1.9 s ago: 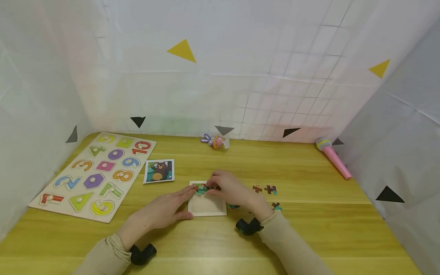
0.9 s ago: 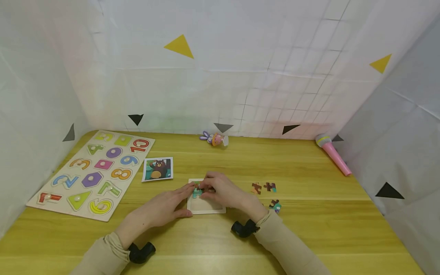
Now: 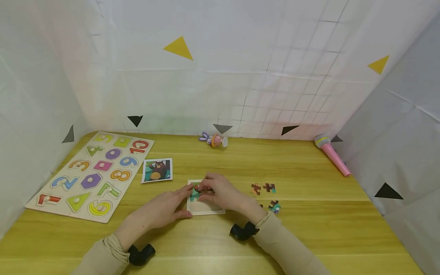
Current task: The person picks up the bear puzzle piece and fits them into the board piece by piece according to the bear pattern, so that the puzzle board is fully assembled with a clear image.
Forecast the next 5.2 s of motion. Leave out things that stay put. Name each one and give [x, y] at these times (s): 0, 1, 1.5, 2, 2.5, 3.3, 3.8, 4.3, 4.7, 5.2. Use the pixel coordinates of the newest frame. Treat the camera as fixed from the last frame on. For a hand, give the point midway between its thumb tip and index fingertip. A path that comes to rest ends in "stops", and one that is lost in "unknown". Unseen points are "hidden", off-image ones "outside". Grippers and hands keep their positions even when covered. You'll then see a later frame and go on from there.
right hand: [203, 197] [205, 197] [215, 188] [252, 179] [264, 189] [261, 191] [261, 190] stops

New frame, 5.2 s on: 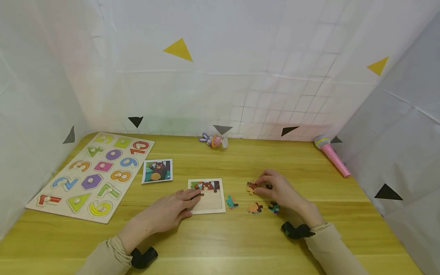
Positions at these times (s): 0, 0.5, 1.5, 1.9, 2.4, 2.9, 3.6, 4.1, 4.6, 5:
brown and orange center puzzle piece: [252, 186] [248, 184] [213, 185] [206, 188] [205, 194] stops
right hand: [259, 189] [257, 186] [222, 185] [214, 190] [214, 194] [213, 196] [213, 195] [213, 195] [214, 196] [211, 193]

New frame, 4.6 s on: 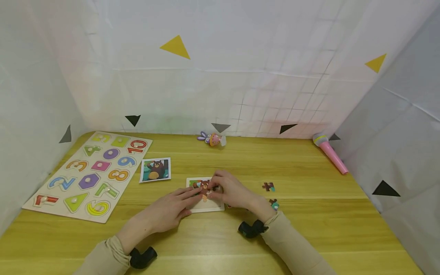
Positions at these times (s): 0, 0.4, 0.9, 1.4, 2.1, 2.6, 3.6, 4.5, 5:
right hand: [212, 194] [210, 191] [210, 193] [210, 194] [217, 193] [232, 189] [276, 184] stops

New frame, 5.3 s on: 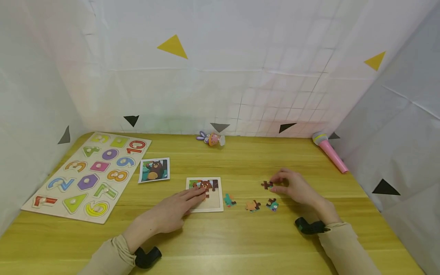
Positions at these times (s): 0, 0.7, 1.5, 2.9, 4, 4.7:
dark brown and teal edge puzzle piece: [267, 185] [266, 183] [240, 180] [215, 191] stops
right hand: [275, 186] [273, 184] [247, 182] [220, 193] stops

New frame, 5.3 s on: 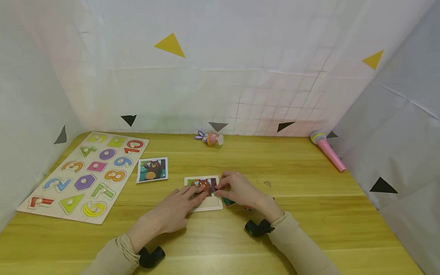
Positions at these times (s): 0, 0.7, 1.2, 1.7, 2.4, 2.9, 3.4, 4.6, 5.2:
teal corner puzzle piece: [228, 202] [228, 202] [228, 202] [230, 200] [236, 196] [235, 196] [236, 195] [216, 194] [201, 194]
left hand: [203, 203] [204, 204] [205, 203] [213, 202] [214, 200] [215, 199] [210, 197] [198, 198] [198, 198]
right hand: [219, 193] [219, 194] [228, 195] [237, 202] [242, 198] [241, 198] [242, 198] [223, 196] [209, 199]

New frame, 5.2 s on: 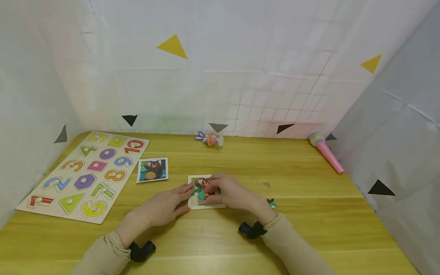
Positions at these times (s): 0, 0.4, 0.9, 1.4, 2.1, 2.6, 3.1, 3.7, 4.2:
left hand: [198, 198] [199, 198] [198, 198] [198, 199] [199, 210] [201, 210] stops
right hand: [209, 199] [204, 201] [203, 202] [203, 202] [205, 201] [207, 198] [220, 191] [253, 194] [258, 204]

